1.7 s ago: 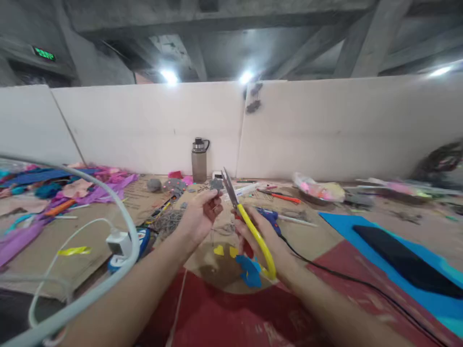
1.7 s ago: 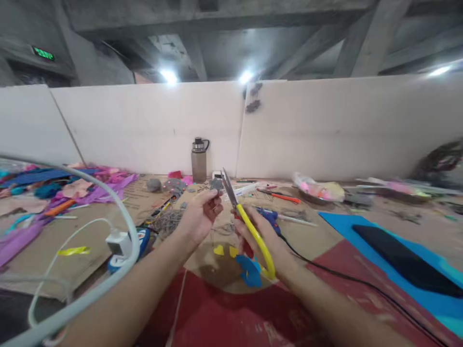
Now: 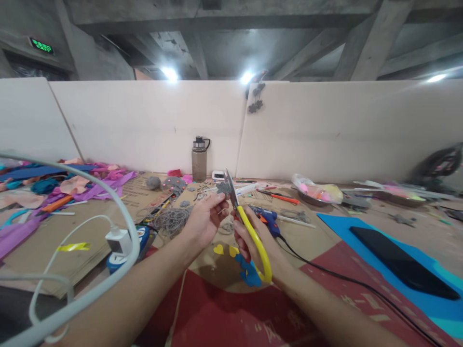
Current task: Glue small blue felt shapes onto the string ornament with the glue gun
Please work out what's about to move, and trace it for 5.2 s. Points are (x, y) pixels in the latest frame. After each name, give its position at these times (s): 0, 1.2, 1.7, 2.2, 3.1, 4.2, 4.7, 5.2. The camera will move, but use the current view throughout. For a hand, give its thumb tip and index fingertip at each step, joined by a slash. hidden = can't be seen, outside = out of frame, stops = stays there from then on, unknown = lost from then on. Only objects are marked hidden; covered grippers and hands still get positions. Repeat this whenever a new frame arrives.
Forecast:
scissors with yellow and red handles: (242, 219) (242, 219) (248, 213) (243, 219) (240, 221) (240, 222) (229, 266) (230, 279)
small grey felt star: (222, 188) (223, 189) (207, 180) (204, 179) (206, 180) (207, 181) (200, 174) (215, 184)
left hand: (225, 195)/(225, 196) (226, 196)/(226, 197) (209, 185)/(207, 187) (206, 184)/(204, 184) (208, 186)/(208, 185) (208, 185)/(207, 185) (203, 178)/(198, 181) (220, 191)/(213, 186)
right hand: (232, 221)/(231, 216) (231, 220)/(230, 217) (236, 216)/(236, 213) (233, 221)/(232, 222) (230, 223)/(226, 222) (230, 223)/(228, 223) (232, 266)/(230, 264) (231, 250)/(226, 248)

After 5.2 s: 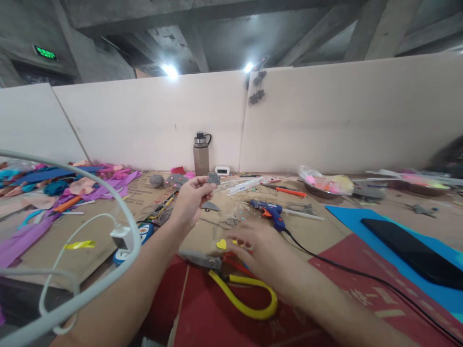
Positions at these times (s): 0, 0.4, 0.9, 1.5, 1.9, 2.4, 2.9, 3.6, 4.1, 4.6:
small grey felt star: (214, 179) (238, 200) (236, 199) (238, 200) (240, 203) (231, 197) (237, 199) (242, 207) stops
left hand: (219, 186)/(212, 181) (242, 209)/(241, 205) (241, 207)/(236, 204) (243, 208)/(240, 204) (242, 211)/(240, 207) (237, 204)/(229, 202) (243, 207)/(239, 205) (242, 204)/(241, 208) (241, 203)/(237, 204) (242, 205)/(238, 204)
right hand: (232, 245)/(226, 244) (250, 204)/(243, 197) (250, 207)/(248, 210) (250, 204)/(247, 204) (253, 206)/(250, 210) (266, 196)/(268, 196) (244, 202)/(245, 202) (249, 204)/(248, 207) (258, 200)/(250, 201) (253, 205)/(242, 204)

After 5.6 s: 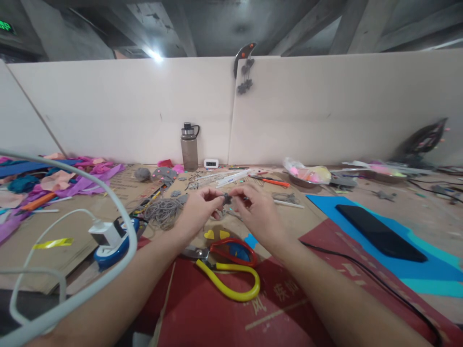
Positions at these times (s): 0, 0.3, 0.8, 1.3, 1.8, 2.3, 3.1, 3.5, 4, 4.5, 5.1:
scissors with yellow and red handles: (217, 263) (217, 263) (217, 263) (214, 265) (204, 262) (225, 200) (227, 203) (227, 203) (236, 193) (226, 203) (226, 203)
small grey felt star: (227, 199) (227, 201) (225, 198) (203, 177) (167, 157) (180, 164) (198, 175) (199, 176) (198, 171) (193, 172) (194, 175)
left hand: (226, 197)/(225, 198) (229, 201)/(228, 201) (224, 196)/(220, 197) (201, 176)/(198, 176) (166, 159)/(165, 158) (177, 163)/(175, 165) (200, 173)/(200, 173) (200, 173)/(200, 172) (196, 172)/(195, 172) (190, 171)/(188, 172) (195, 173)/(190, 175)
right hand: (236, 197)/(230, 198) (234, 199)/(232, 202) (238, 193)/(240, 195) (228, 263)/(218, 247) (225, 266)/(206, 249) (230, 214)/(221, 189) (232, 208)/(226, 189) (231, 208)/(227, 190) (234, 201)/(230, 186) (228, 210)/(220, 198) (228, 210)/(223, 196)

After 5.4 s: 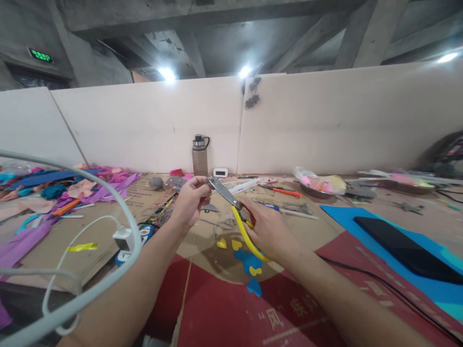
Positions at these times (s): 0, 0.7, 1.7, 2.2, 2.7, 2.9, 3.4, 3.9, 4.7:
left hand: (214, 188)/(210, 184) (215, 194)/(208, 188) (215, 193)/(206, 191) (214, 192)/(207, 189) (212, 184)/(203, 185) (207, 182)/(200, 181) stops

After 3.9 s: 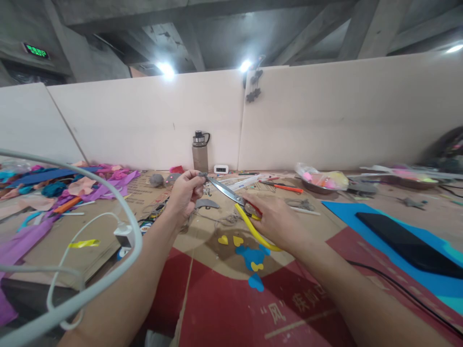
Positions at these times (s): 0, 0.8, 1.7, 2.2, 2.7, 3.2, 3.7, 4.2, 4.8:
scissors with yellow and red handles: (243, 207) (244, 207) (262, 193) (263, 195) (248, 203) (242, 210) stops
small grey felt star: (203, 177) (204, 178) (233, 194) (241, 202) (218, 184) (208, 179) stops
left hand: (207, 179)/(201, 177) (207, 180)/(200, 178) (237, 197)/(229, 194) (238, 195)/(238, 202) (219, 186)/(212, 189) (210, 181)/(203, 183) (212, 182)/(204, 180) stops
right hand: (249, 213)/(240, 197) (249, 212)/(239, 200) (246, 201)/(251, 185) (246, 202)/(251, 189) (245, 206)/(243, 195) (246, 210)/(242, 198) stops

